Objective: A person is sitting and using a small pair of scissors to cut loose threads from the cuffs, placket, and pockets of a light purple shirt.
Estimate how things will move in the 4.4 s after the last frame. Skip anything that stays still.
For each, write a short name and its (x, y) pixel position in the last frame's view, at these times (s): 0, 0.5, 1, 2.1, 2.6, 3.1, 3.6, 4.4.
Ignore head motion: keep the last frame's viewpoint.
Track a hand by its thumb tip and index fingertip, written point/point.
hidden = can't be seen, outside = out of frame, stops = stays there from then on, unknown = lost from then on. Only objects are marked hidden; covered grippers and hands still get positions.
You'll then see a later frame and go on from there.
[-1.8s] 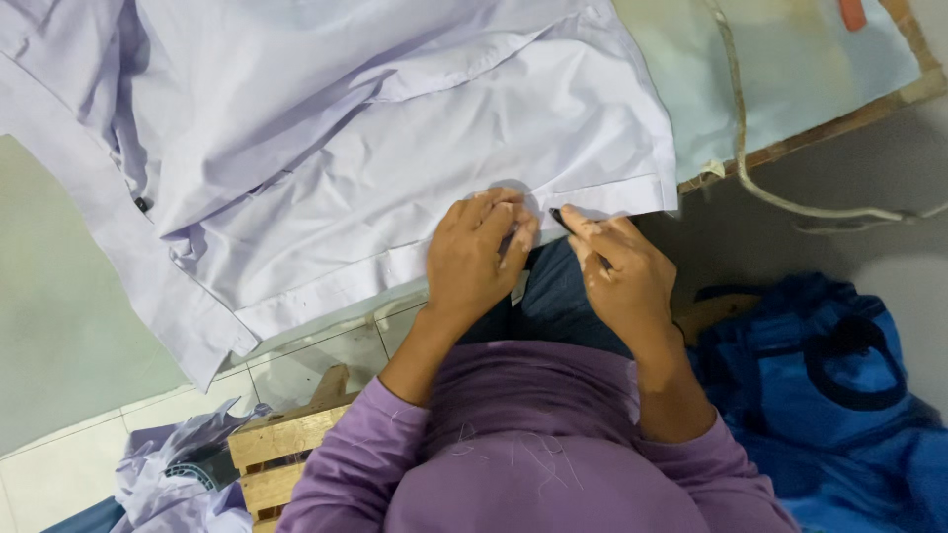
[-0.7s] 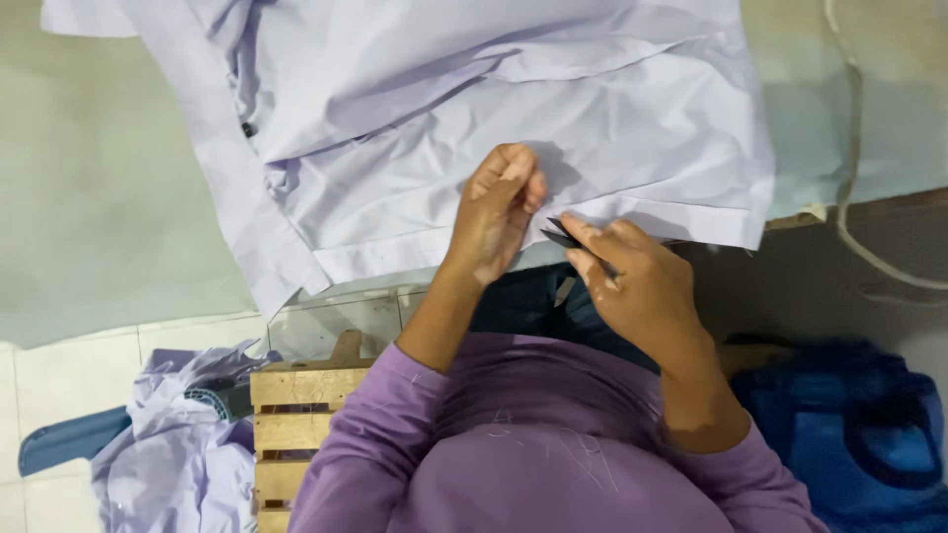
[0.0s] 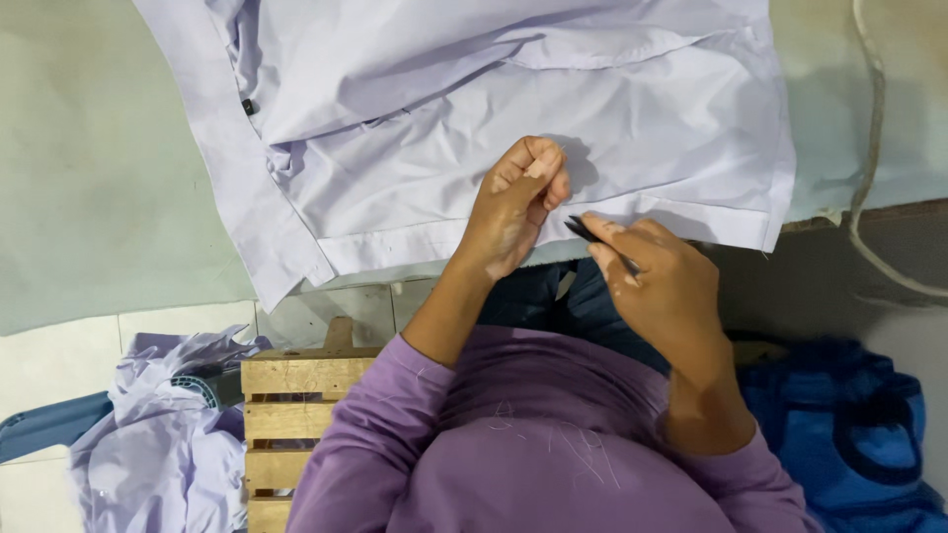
small black scissors: (597, 240) (596, 239) (583, 237) (508, 256) (516, 253) (525, 256) (509, 260) (405, 276)
left hand: (553, 154)/(562, 161) (548, 230)/(545, 219) (544, 225)/(536, 225) (440, 210)/(451, 214) (456, 230)/(460, 229) (458, 253)/(457, 254) (461, 252)/(450, 256) (323, 244)/(338, 246)
right hand: (592, 244)/(587, 229) (588, 244)/(591, 231) (581, 245)/(579, 237) (507, 261)/(497, 246) (515, 258)/(503, 242) (523, 261)/(507, 233) (511, 264)/(495, 248) (422, 266)/(393, 260)

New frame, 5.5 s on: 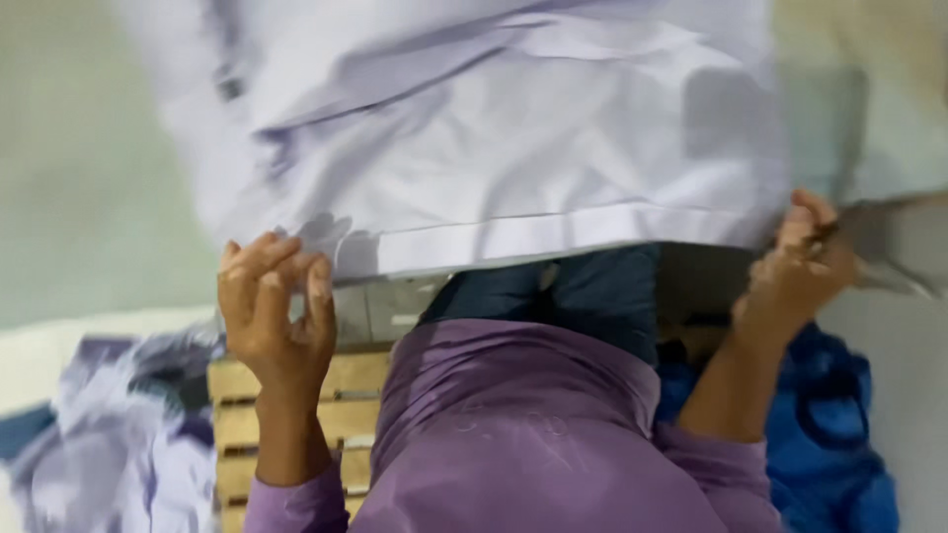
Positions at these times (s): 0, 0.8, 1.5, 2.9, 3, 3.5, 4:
light purple shirt: (459, 81) (523, 67) outside (351, 13) (356, 14) (355, 24) (354, 22)
small black scissors: (819, 237) (850, 274) outside (693, 217) (685, 219) (661, 271) (646, 234)
left hand: (313, 262)/(311, 265) (275, 180)/(236, 195) outside (617, 196)/(602, 180) (620, 197)/(609, 182) (619, 199)/(629, 181) (619, 201)/(627, 183)
right hand: (799, 214)/(789, 195) (804, 255)/(804, 247) (612, 18)/outside (656, 206)/(651, 202) (635, 210)/(639, 210) (627, 265)/(627, 254) (627, 231)/(633, 236)

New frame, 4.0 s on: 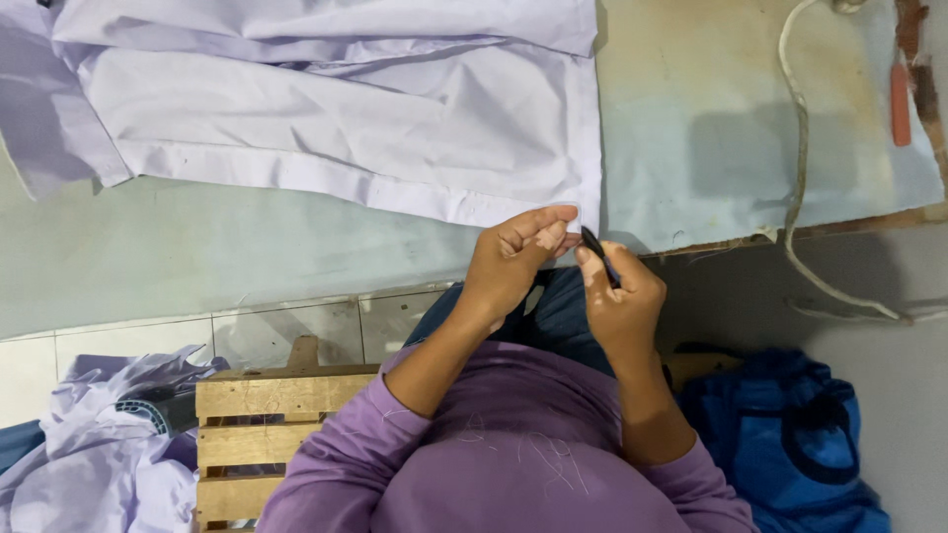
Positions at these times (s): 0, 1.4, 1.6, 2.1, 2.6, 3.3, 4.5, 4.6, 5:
light purple shirt: (318, 77) (316, 78) (312, 76) (312, 75) (358, 83) (383, 79) (385, 37) stops
small black scissors: (598, 255) (605, 255) (614, 250) (633, 235) (707, 223) (716, 236) (704, 59) (675, 58) (709, 51)
left hand: (563, 224)/(572, 207) (559, 235)/(566, 208) (557, 235)/(564, 210) (431, 232)/(427, 188) (420, 217)/(414, 179) (439, 268)/(412, 265) (590, 109)/(589, 34) (589, 112)/(587, 38) (648, 88)/(655, 54)
right hand: (581, 253)/(587, 257) (594, 254)/(590, 264) (591, 238)/(589, 235) (601, 222)/(606, 215) (672, 227)/(680, 238) (692, 231)/(701, 272) (675, 64)/(676, 62) (654, 76)/(659, 63) (678, 60)/(673, 64)

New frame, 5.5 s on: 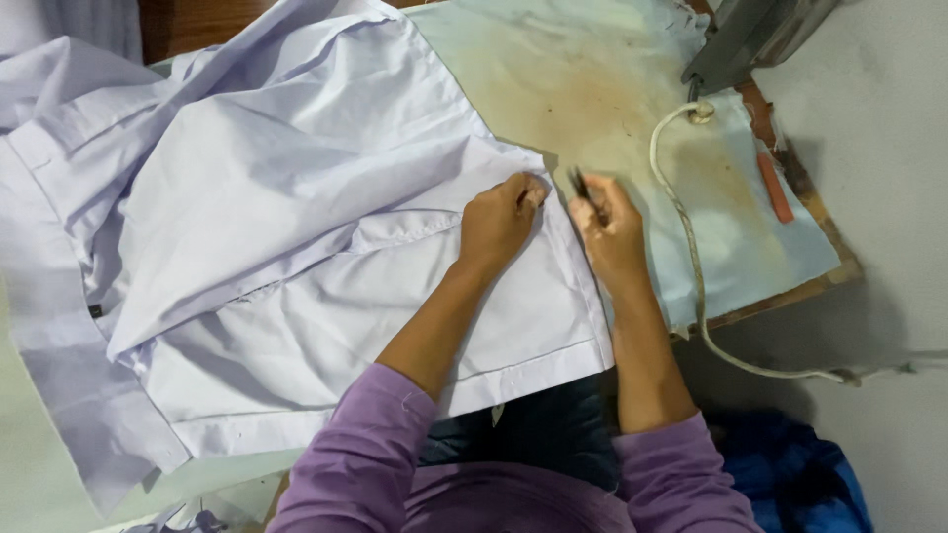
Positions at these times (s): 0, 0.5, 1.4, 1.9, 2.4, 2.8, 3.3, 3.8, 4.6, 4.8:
light purple shirt: (304, 222) (298, 226) (290, 228) (289, 227) (292, 230) (308, 228) (299, 235) (281, 252) (301, 243) (290, 252)
small black scissors: (585, 195) (565, 218) (568, 196) (561, 199) (559, 192) (557, 190) (551, 193) (540, 198) (541, 200) (472, 230)
left hand: (538, 196)/(534, 195) (537, 194)/(533, 199) (483, 198)/(485, 194) (499, 207)/(492, 214) (443, 200)/(443, 216) (358, 378)/(373, 369) (345, 244)/(348, 225) (233, 235)/(231, 235) (322, 224)/(324, 226) (314, 221)/(327, 224)
right hand: (576, 196)/(581, 177) (569, 230)/(563, 214) (560, 200)/(564, 185) (554, 205)/(560, 187) (557, 200)/(563, 183) (553, 199)/(560, 185) (542, 204)/(551, 189) (534, 214)/(537, 192) (536, 210)/(543, 195) (465, 241)/(463, 212)

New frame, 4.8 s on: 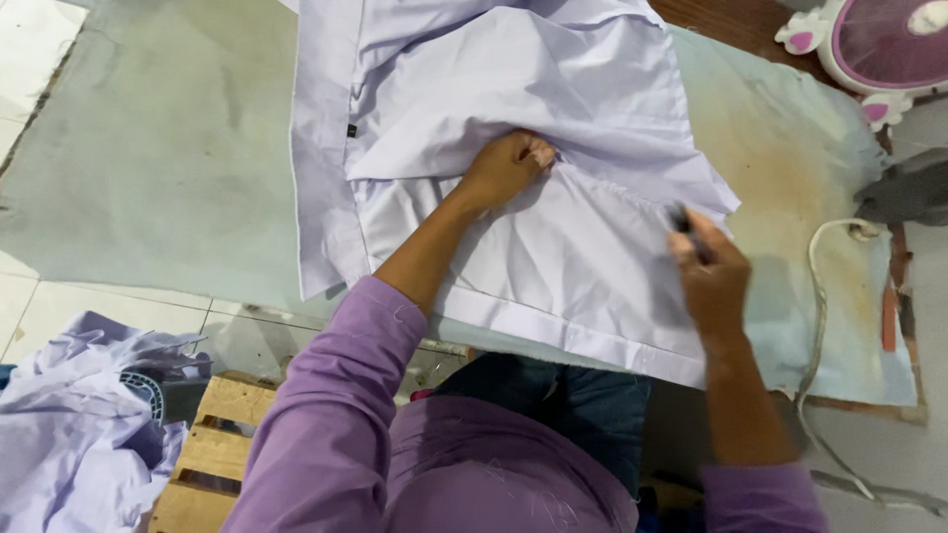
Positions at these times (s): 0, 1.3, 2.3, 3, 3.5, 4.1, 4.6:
light purple shirt: (507, 170) (510, 173) (504, 168) (512, 174) (515, 182) (532, 186) (532, 186)
small black scissors: (687, 230) (582, 185) (548, 165) (646, 222) (550, 202) (608, 232) (726, 290)
left hand: (549, 156)/(549, 163) (541, 141)/(544, 147) (531, 119)/(533, 129) (492, 98)/(502, 102) (468, 162)/(475, 168) (440, 302)/(449, 321) (351, 320)/(344, 283)
right hand: (675, 236)/(688, 212) (575, 192)/(579, 172) (542, 175)/(547, 151) (633, 230)/(639, 203) (542, 210)/(550, 185) (591, 235)/(603, 212) (711, 292)/(731, 277)

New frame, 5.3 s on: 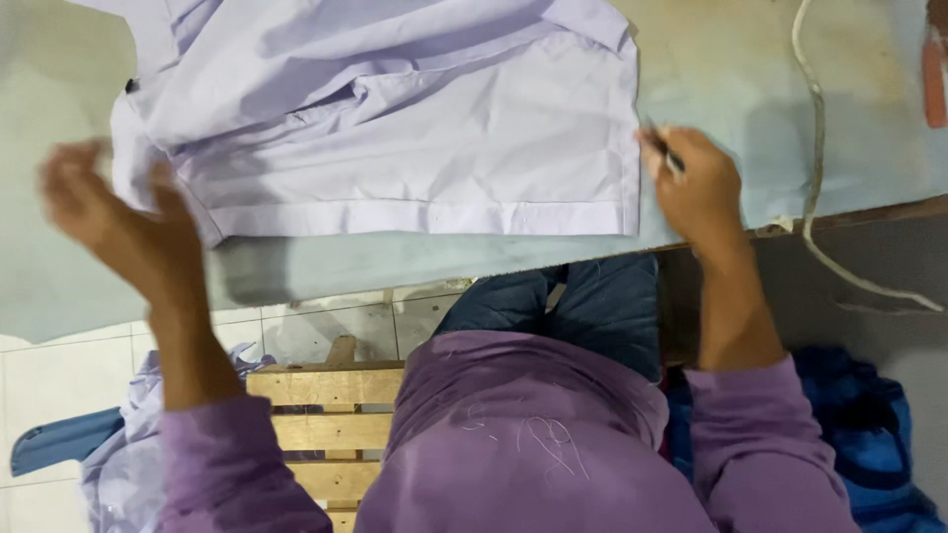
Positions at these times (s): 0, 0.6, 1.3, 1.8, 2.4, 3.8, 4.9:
light purple shirt: (385, 96) (386, 100) (401, 114) (416, 127) (407, 128) (386, 126) (382, 128)
small black scissors: (665, 150) (676, 186) (687, 135) (611, 255) (592, 242) (532, 221) (502, 246)
left hand: (162, 170)/(121, 153) (493, 222)/(509, 207) (552, 234)/(553, 213) (571, 232)/(578, 215) (564, 228)/(574, 210) (466, 224)/(475, 187) (466, 236)/(476, 204)
right hand: (651, 156)/(642, 140) (645, 191)/(644, 176) (667, 136)/(687, 102) (602, 255)/(608, 229) (590, 242)/(591, 219) (533, 225)/(524, 193) (515, 246)/(498, 226)

